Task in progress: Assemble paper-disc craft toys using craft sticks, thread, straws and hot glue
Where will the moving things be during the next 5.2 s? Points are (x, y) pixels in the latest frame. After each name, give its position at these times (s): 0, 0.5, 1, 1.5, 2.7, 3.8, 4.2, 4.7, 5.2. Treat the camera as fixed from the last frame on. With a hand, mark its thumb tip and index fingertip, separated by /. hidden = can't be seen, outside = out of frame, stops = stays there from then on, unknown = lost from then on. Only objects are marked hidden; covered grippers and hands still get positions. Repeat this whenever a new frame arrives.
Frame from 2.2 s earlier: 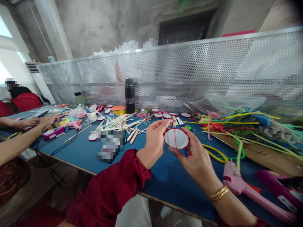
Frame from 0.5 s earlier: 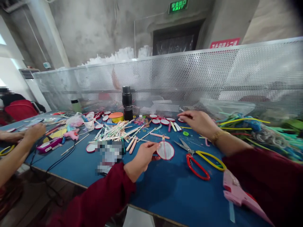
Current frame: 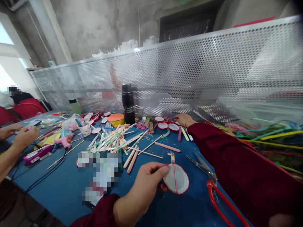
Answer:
red-rimmed white paper disc toy: (176, 178) (177, 180) (175, 179) (175, 182) (189, 219) stops
small piece of paper straw: hidden hidden hidden hidden outside (196, 187) (207, 212) outside outside
left hand: (171, 165)/(171, 170) (173, 167)/(172, 172) (172, 171)/(169, 169) (176, 175)/(171, 174) unknown
right hand: (175, 119)/(173, 119) (172, 121)/(174, 120) (186, 123)/(187, 123) (246, 188)/(242, 188) unknown

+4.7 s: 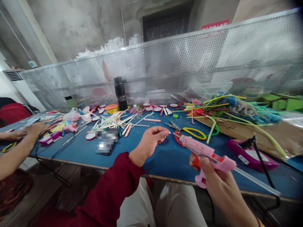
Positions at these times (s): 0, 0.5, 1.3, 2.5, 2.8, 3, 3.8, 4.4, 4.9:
pink hot glue gun: (207, 154) (206, 154) (207, 156) (214, 143) (208, 142) (210, 144) (219, 148) stops
small piece of paper straw: (169, 132) (169, 133) (168, 131) (166, 129) (162, 126) (162, 126) (170, 141) (172, 144) (180, 129)
left hand: (170, 132)/(167, 133) (171, 133)/(168, 133) (169, 130)/(166, 131) (166, 130)/(164, 130) (163, 127)/(161, 128) (162, 126)/(161, 128) (169, 140)/(169, 143) (172, 143)/(173, 146) (151, 133)/(149, 132)
right hand: (201, 155)/(191, 162) (197, 155)/(193, 166) (198, 156)/(188, 156) (226, 146)/(219, 142) (216, 143)/(211, 142) (215, 145)/(209, 139) (171, 142)/(171, 142) (173, 145)/(174, 146) (179, 129)/(180, 131)

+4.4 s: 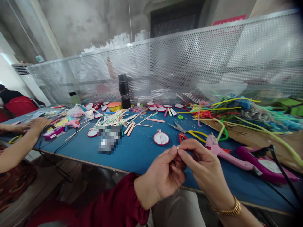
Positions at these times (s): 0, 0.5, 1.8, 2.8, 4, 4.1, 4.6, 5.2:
red-rimmed white paper disc toy: (161, 139) (161, 139) (160, 131) stops
small piece of paper straw: (178, 148) (186, 132) (173, 126) stops
left hand: (178, 147)/(178, 151) (154, 134)/(152, 132) (162, 125)/(163, 124) stops
right hand: (178, 149)/(180, 151) (186, 132)/(186, 134) (173, 128)/(175, 131) (173, 129)/(175, 133) (173, 130)/(174, 133) (173, 130)/(174, 133) (173, 129)/(174, 132) (174, 127)/(175, 131)

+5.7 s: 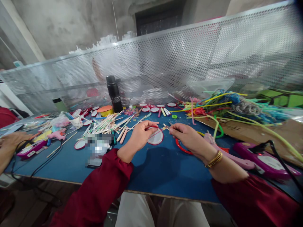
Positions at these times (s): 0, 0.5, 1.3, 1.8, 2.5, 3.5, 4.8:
right hand: (168, 129)/(170, 134) (166, 128)/(170, 128) (166, 127)/(169, 127) (167, 126)/(170, 129) (168, 125)/(171, 128) (168, 124)/(171, 127) (171, 122)/(171, 126)

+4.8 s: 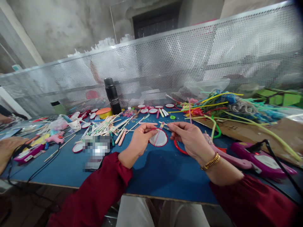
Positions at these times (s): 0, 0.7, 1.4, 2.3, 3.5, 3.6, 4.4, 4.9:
red-rimmed white paper disc toy: (159, 138) (157, 135) (154, 124) (151, 125) (153, 125) (152, 125) (149, 127) (149, 129)
left hand: (160, 130)/(156, 128) (157, 128)/(153, 126) (148, 124)/(147, 122) (154, 130)/(150, 128) (157, 133)/(153, 130) (157, 133)/(153, 130) (145, 122)/(144, 122) (147, 123)/(145, 123)
right hand: (168, 123)/(168, 127) (167, 122)/(168, 126) (154, 124)/(159, 126) (154, 127)/(157, 129) (153, 126)/(156, 130) (153, 127)/(156, 130) (151, 129)/(153, 132) (157, 120)/(156, 128)

